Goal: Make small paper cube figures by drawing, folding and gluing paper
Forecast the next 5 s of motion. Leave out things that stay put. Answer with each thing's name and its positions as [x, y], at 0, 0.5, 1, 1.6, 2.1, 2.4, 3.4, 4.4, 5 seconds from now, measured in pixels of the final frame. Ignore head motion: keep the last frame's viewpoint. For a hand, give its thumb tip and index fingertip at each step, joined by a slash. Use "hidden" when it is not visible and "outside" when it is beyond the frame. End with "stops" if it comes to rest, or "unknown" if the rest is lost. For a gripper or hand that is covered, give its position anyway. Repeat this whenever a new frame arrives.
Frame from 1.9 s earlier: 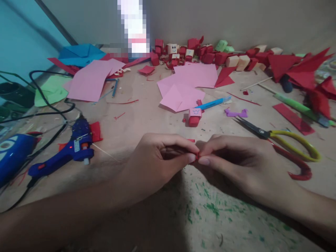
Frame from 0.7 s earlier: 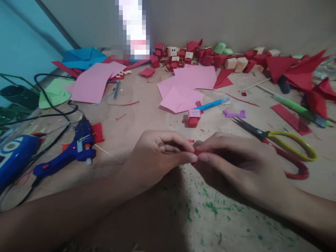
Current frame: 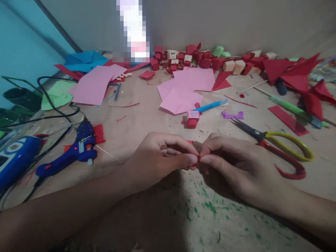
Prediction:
pink and red paper cube figure: [193, 119] [193, 119] [193, 119] [193, 119] [193, 119] [194, 116] [193, 129] [199, 123] [199, 123]
small folded red paper piece: [198, 159] [197, 156] [195, 157] [197, 159] [200, 154] [203, 165] [203, 168] [201, 156] [194, 143]
left hand: [200, 161]/[201, 158] [196, 158]/[198, 158] [193, 154]/[194, 153] [194, 154]/[200, 158] [194, 154]/[202, 156] [198, 164]/[207, 168] [195, 166]/[203, 170] [196, 156]/[202, 157] [191, 145]/[192, 144]
right hand: [200, 155]/[200, 165] [198, 153]/[196, 150] [195, 157]/[195, 155] [203, 163]/[210, 166] [208, 151]/[205, 154] [193, 121]/[193, 113] [194, 135]/[194, 127] [239, 119]/[234, 118] [192, 152]/[197, 151]

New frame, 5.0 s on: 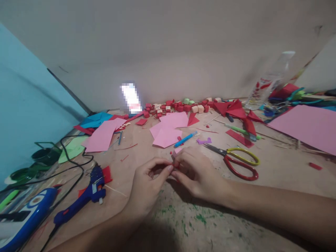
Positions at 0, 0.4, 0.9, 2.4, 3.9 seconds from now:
left hand: [173, 167]/[174, 166] [172, 167]/[174, 166] [178, 173]/[179, 164] [177, 172]/[178, 165] [174, 161]/[177, 156]
right hand: [175, 171]/[177, 170] [179, 169]/[176, 170] [177, 165]/[177, 165] [180, 170]/[172, 162] [176, 163]/[179, 171]

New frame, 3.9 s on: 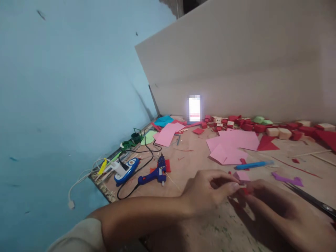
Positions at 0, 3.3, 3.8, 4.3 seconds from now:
small folded red paper piece: [247, 190] [233, 210] [232, 210] [246, 208]
blue hot glue gun: [158, 173] [182, 208] [171, 191] [161, 177]
left hand: [241, 187]/[243, 183] [189, 226]/[184, 223] unknown
right hand: [244, 191]/[246, 201] [234, 212]/[230, 215] [236, 212]/[231, 215] [246, 213]/[248, 215]

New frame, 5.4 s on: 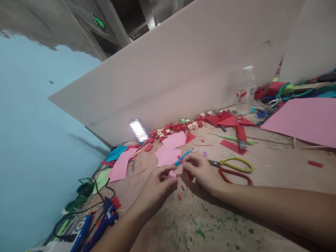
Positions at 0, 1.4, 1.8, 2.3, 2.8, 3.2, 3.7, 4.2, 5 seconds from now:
pink and red paper cube figure: [173, 174] [166, 178] [168, 178] [169, 180] [169, 180] [169, 180] [166, 178] stops
small folded red paper piece: [182, 162] [175, 181] [175, 181] [174, 182] [173, 183] [173, 181] [173, 180] [172, 179] [170, 180]
left hand: [176, 178]/[178, 170] [171, 185]/[168, 172] [173, 186]/[169, 173] [174, 188]/[171, 174] [175, 188]/[172, 174] [175, 188]/[171, 174] [171, 184]/[168, 172] [166, 179]/[165, 171] [166, 178]/[168, 171]
right hand: [182, 164]/[183, 166] [180, 182]/[179, 186] [179, 183]/[179, 187] [179, 183]/[178, 188] [177, 183]/[177, 189] [177, 182]/[177, 190] [175, 180]/[172, 184] [176, 176]/[173, 179] [174, 180]/[170, 181]

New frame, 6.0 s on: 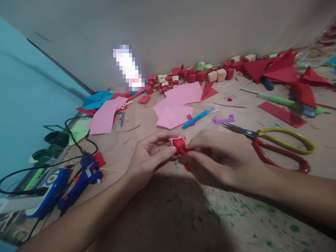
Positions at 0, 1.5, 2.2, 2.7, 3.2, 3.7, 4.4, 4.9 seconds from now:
pink and red paper cube figure: [178, 145] [179, 147] [179, 149] [179, 147] [167, 135] [170, 134] [171, 137] [171, 137]
left hand: [178, 147]/[181, 137] [183, 155]/[184, 143] [181, 153]/[185, 144] [178, 149]/[185, 140] [168, 138]/[173, 127] [169, 141]/[175, 129] [170, 139]/[176, 136] [171, 141]/[175, 140]
right hand: [192, 152]/[187, 154] [189, 150]/[189, 155] [188, 151]/[187, 155] [186, 148]/[188, 151] [191, 139]/[192, 152] stops

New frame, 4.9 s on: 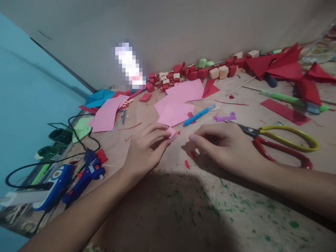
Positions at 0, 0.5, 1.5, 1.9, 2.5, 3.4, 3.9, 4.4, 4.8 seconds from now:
pink and red paper cube figure: [172, 134] [171, 131] [173, 134] [174, 137] [172, 133] [170, 134] [180, 143] stops
left hand: [171, 138]/[176, 137] [170, 137]/[174, 133] [170, 142]/[179, 138] [165, 139]/[177, 133] [161, 136]/[174, 127] [173, 139]/[174, 124] [181, 150]/[183, 131] [180, 150]/[182, 142] [180, 149]/[181, 143]
right hand: [192, 137]/[192, 151] [191, 137]/[192, 151] [191, 137]/[191, 151] [192, 137]/[192, 150] [191, 138]/[191, 150] [188, 142]/[183, 142] [182, 147]/[175, 139] [182, 149]/[174, 136] [181, 150]/[176, 146]

